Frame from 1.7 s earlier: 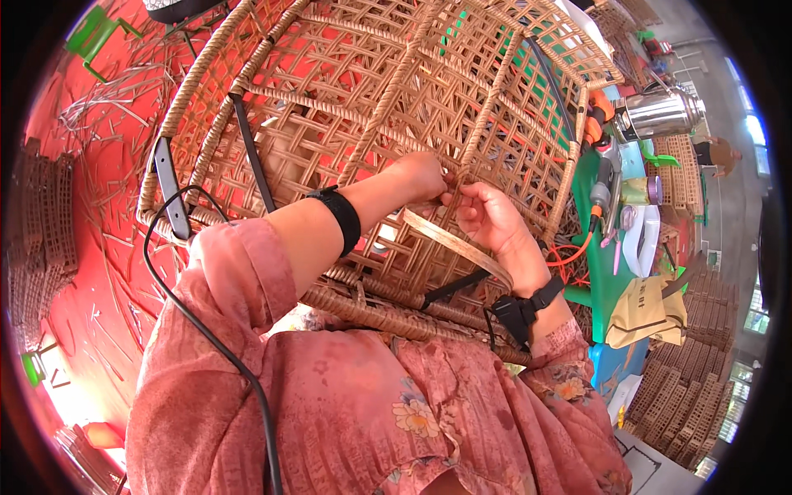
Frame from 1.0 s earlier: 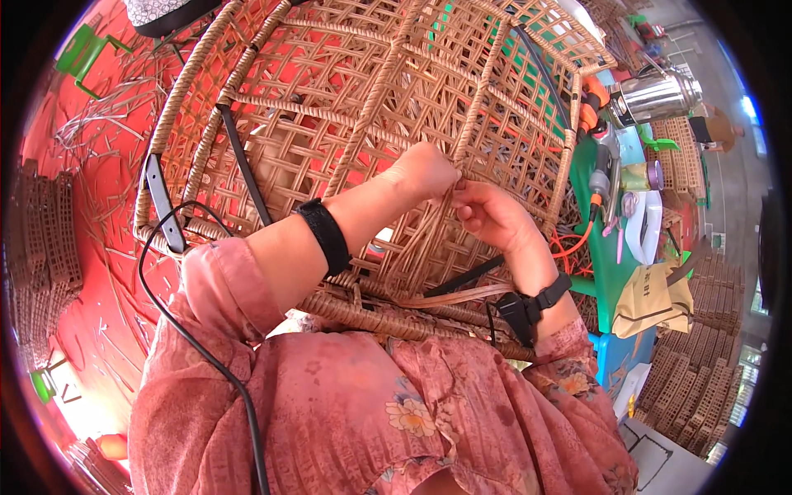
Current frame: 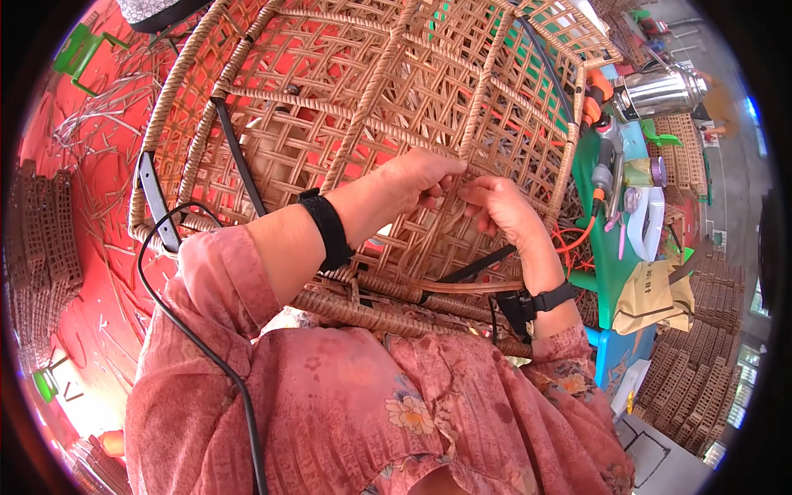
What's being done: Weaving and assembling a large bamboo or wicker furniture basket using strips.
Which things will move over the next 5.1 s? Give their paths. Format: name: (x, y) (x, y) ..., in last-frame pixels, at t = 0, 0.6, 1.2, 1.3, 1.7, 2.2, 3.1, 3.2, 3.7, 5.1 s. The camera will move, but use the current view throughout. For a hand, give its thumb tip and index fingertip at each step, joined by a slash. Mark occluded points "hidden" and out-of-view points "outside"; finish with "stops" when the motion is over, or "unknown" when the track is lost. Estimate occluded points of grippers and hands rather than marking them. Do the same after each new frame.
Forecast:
long flat tan wicker strip: (460, 287) (455, 303) (477, 295) (486, 231) (584, 230) (559, 377) (485, 415) (466, 401) (415, 235) (436, 333)
left hand: (461, 168)/(452, 177) (453, 181)/(439, 186) (472, 180)/(462, 183) (452, 182)/(448, 184) (441, 172)/(447, 172) (443, 172)/(446, 174) (448, 181)/(429, 170) (450, 184)/(428, 172) (454, 175)/(443, 168) (431, 183)/(418, 186)
right hand: (466, 192)/(462, 195) (480, 166)/(477, 176) (457, 235)/(466, 235) (517, 308)/(521, 292) (658, 206)/(649, 225) (459, 183)/(458, 190) (463, 193)/(451, 180) (462, 192)/(452, 181) (475, 199)/(480, 208) (460, 191)/(454, 191)

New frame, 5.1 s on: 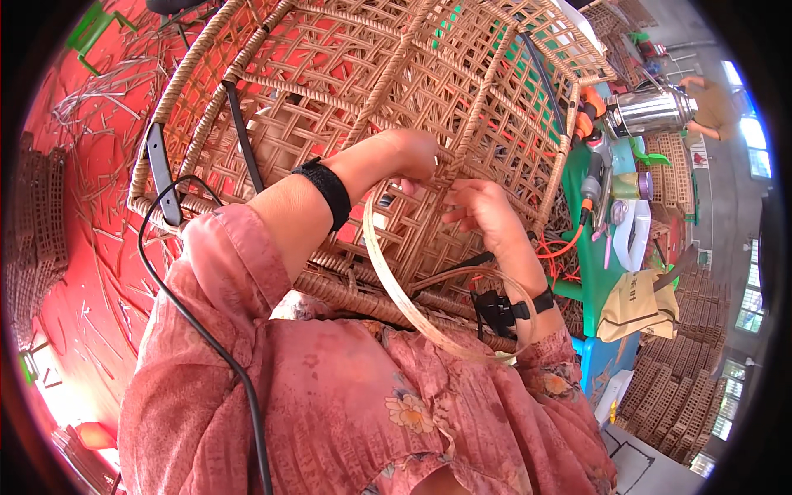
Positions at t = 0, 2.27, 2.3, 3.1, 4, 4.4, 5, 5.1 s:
long flat tan wicker strip: (427, 329) (555, 197) (573, 196) (388, 336) (399, 321) (434, 247) (418, 254) (418, 252)
left hand: (429, 183)/(416, 185) (431, 198)/(426, 203) (431, 198)/(424, 202) (425, 190)/(426, 193) (424, 197)/(407, 192) (430, 192)/(422, 181) (424, 198)/(416, 205) (419, 197)/(407, 204)
right hand: (456, 192)/(450, 192) (648, 255)/(623, 266) (661, 238)/(637, 257) (444, 202)/(438, 201) (443, 212)/(439, 210) (457, 223)/(460, 227) (446, 205)/(435, 206) (444, 206)/(434, 202)

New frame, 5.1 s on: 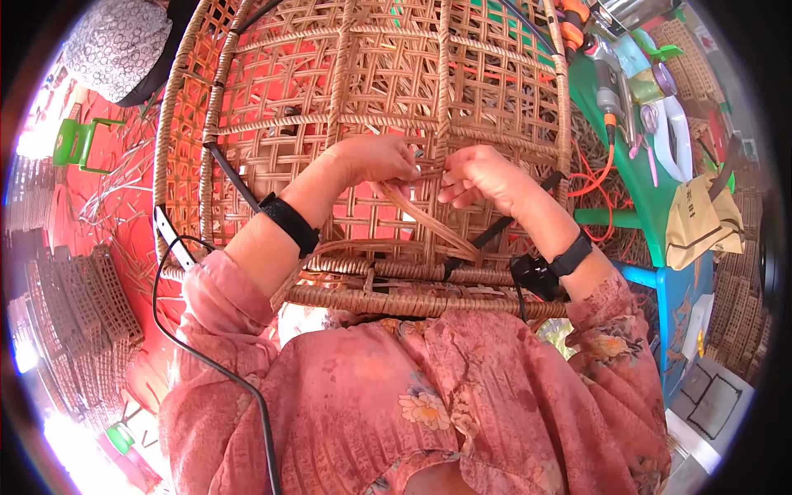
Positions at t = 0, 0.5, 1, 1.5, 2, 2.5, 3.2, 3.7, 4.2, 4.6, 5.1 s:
long flat tan wicker strip: (439, 230) (440, 258) (442, 229) (451, 228) (433, 212) (435, 225) (434, 223) (431, 223) (433, 225) (421, 226) (331, 124)
left hand: (421, 175)/(413, 185) (427, 168)/(409, 171) (422, 177)/(411, 173) (442, 190)/(429, 200) (418, 190)/(397, 194) (422, 185)/(401, 189) (440, 206)/(428, 211) (415, 202)/(405, 205) (426, 191)/(410, 185) (402, 193)/(391, 189) (229, 105)/(231, 88)
right hand: (449, 174)/(440, 174) (453, 185)/(433, 172) (456, 195)/(461, 196) (463, 205)/(462, 211) (448, 190)/(440, 188) (446, 200)/(445, 193) (455, 232)/(463, 232) (444, 194)/(447, 201) (452, 204)/(436, 193) (453, 206)/(444, 201) (452, 207)/(445, 201)

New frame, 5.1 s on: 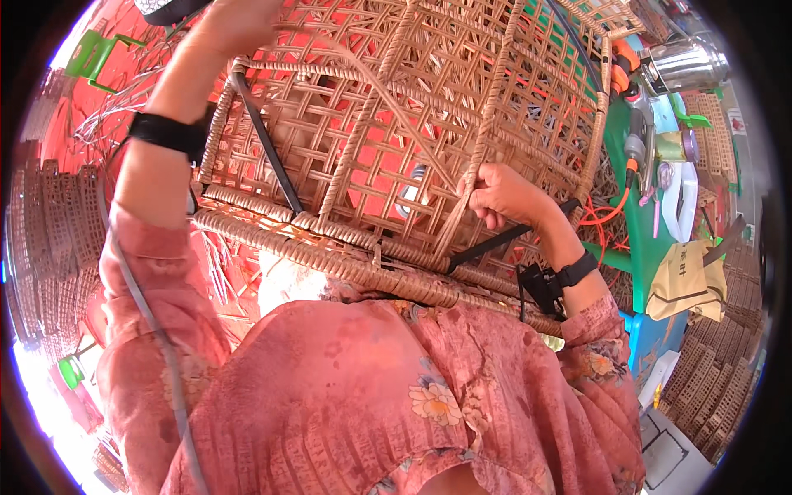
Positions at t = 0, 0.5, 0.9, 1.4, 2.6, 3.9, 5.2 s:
long flat tan wicker strip: (377, 87) (404, 132) (365, 99) (473, 222) (455, 300) (438, 287) (439, 265)
left hand: (276, 37)/(282, 22) (459, 113)/(448, 101) (461, 192)/(448, 197) (471, 197)/(452, 202) (446, 192)/(446, 190) (444, 183)/(432, 167) (436, 209)/(432, 207)
right hand: (471, 203)/(465, 195) (475, 202)/(474, 200) (476, 208)/(492, 207) (490, 245)/(497, 237) (472, 195)/(474, 205) (463, 211)/(450, 196) (461, 216)/(470, 226)

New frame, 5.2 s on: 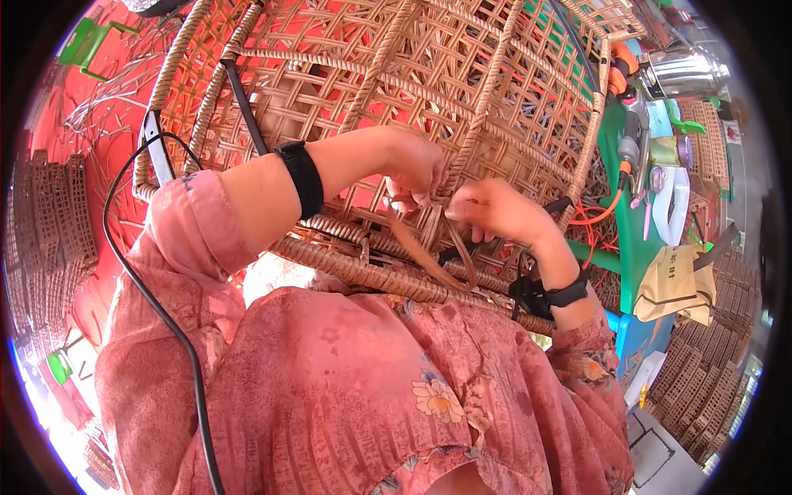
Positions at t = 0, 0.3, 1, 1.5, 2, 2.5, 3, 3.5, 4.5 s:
long flat tan wicker strip: (427, 261) (425, 252) (470, 256) (457, 261) (447, 273) (418, 265) (412, 94) (498, 177) (403, 268)
left hand: (426, 204)/(421, 201) (415, 201)/(411, 196) (416, 198)/(415, 194) (413, 200)/(411, 197) (423, 193)/(421, 186) (408, 164)/(407, 159) (357, 3)/outside (444, 231)/(426, 232) (411, 217)/(404, 201)
right hand: (451, 212)/(461, 222) (445, 208)/(450, 215) (453, 212)/(457, 214) (448, 207)/(447, 203) (449, 221)/(433, 202) (447, 222)/(456, 216) (456, 220)/(464, 215) (445, 270)/(456, 264) (425, 218)/(431, 213)

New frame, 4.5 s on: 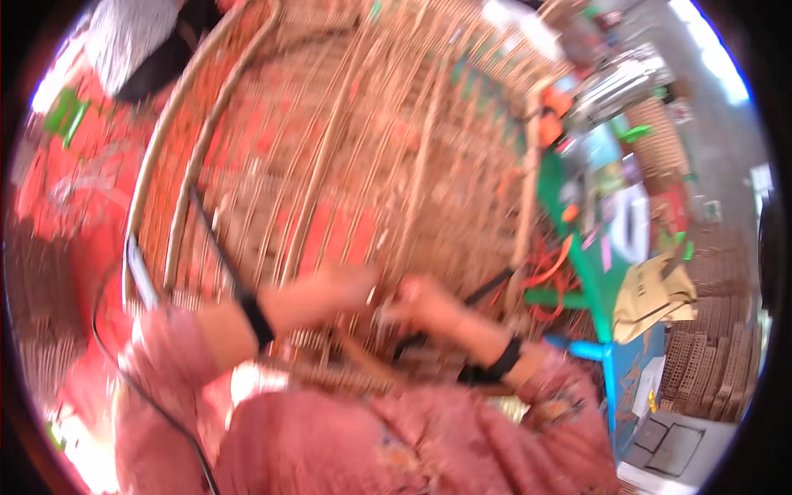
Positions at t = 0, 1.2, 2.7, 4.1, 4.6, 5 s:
long flat tan wicker strip: (369, 360) (364, 350) (413, 396) (407, 368) (407, 357) (418, 337)
left hand: (370, 314)/(362, 300) (365, 288)/(357, 277) (389, 335)/(379, 330) (363, 315)/(372, 314) (372, 314)/(371, 311) (370, 309)/(368, 303)
right hand: (381, 314)/(387, 308) (384, 321)/(370, 304) (438, 384)/(439, 382) (399, 328)/(394, 324) (399, 329)/(381, 322) (400, 328)/(401, 327)

